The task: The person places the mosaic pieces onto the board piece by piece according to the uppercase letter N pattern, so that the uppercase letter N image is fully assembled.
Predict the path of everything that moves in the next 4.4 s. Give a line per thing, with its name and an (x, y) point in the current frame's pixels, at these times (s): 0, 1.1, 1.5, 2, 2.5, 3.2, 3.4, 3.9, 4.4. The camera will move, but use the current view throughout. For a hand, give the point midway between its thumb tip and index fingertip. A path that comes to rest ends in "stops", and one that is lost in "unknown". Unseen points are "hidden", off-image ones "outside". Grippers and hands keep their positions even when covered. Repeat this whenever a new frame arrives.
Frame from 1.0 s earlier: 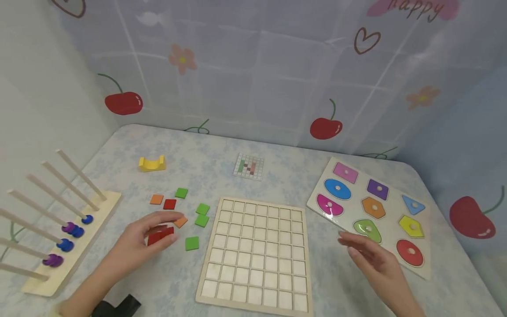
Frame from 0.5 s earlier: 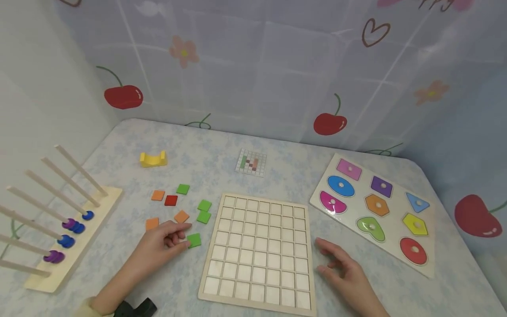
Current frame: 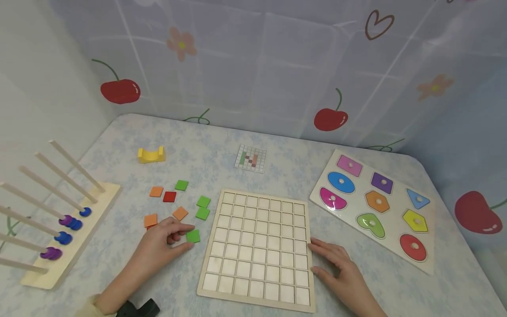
green square tile: (193, 236) (192, 239) (194, 236) (227, 250) (229, 261) (229, 266) stops
left hand: (197, 239) (195, 241) (197, 235) (230, 245) (231, 259) (230, 255) (214, 225) (205, 211) (207, 213)

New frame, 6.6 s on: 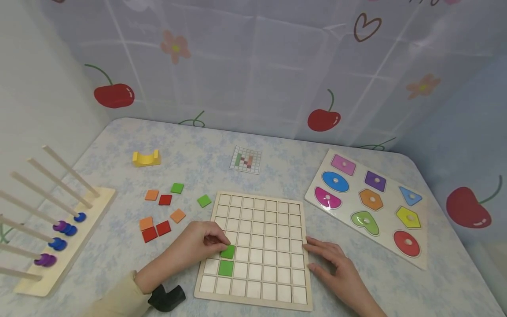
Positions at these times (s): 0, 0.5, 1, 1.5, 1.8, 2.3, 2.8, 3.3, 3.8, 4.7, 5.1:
green square tile: (204, 201) (204, 201) (204, 201) (204, 201) (204, 202) (205, 204) (206, 202) (226, 224) (230, 237) stops
left hand: (231, 248) (231, 251) (231, 250) (209, 197) (211, 201) (211, 204) (212, 202) (230, 225) (235, 238) (228, 228) (184, 184)

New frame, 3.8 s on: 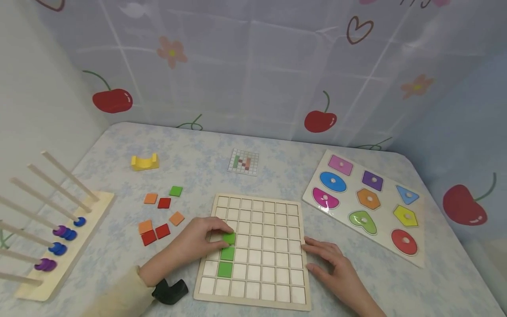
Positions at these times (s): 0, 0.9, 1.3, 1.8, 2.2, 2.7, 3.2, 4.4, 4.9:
green square tile: (176, 190) (176, 190) (176, 190) (176, 190) (178, 190) (179, 188) (208, 202) (231, 225) (232, 226)
left hand: (234, 239) (227, 230) (182, 186) (179, 188) (182, 190) (183, 189) (209, 203) (237, 226) (233, 224)

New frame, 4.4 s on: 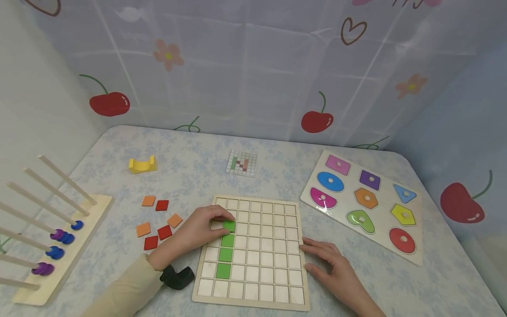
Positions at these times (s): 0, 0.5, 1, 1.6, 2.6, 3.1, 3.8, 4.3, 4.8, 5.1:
orange square tile: (143, 229) (143, 229) (143, 229) (143, 230) (219, 210) (265, 224) (268, 230) stops
left hand: (235, 227) (231, 225) (172, 211) (151, 228) (222, 211) (266, 226) (273, 232) (249, 218) (157, 194) (151, 200)

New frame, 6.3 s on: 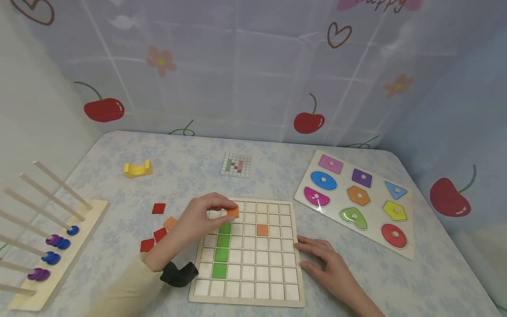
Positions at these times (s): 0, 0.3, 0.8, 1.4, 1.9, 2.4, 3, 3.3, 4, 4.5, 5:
orange square tile: (233, 212) (260, 234) (262, 242) stops
orange square tile: (170, 223) (170, 223) (170, 223) (170, 223) (170, 223) (170, 223) (174, 226) (173, 226) (257, 243) (263, 256) (263, 258)
left hand: (237, 214) (264, 236) (269, 244) (265, 242) (200, 215) (176, 220) (180, 225) (180, 227) (261, 244) (270, 258) (262, 254)

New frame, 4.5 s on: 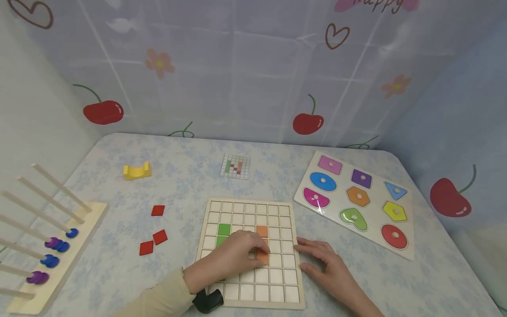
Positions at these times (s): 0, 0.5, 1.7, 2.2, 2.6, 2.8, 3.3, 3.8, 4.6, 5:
red square tile: (147, 247) (147, 247) (147, 244) (157, 236) (214, 229) (237, 238) (262, 269) (262, 275) stops
left hand: (269, 260) (261, 256) (154, 242) (163, 235) (218, 229) (242, 239) (269, 271) (264, 273) (166, 232) (169, 233)

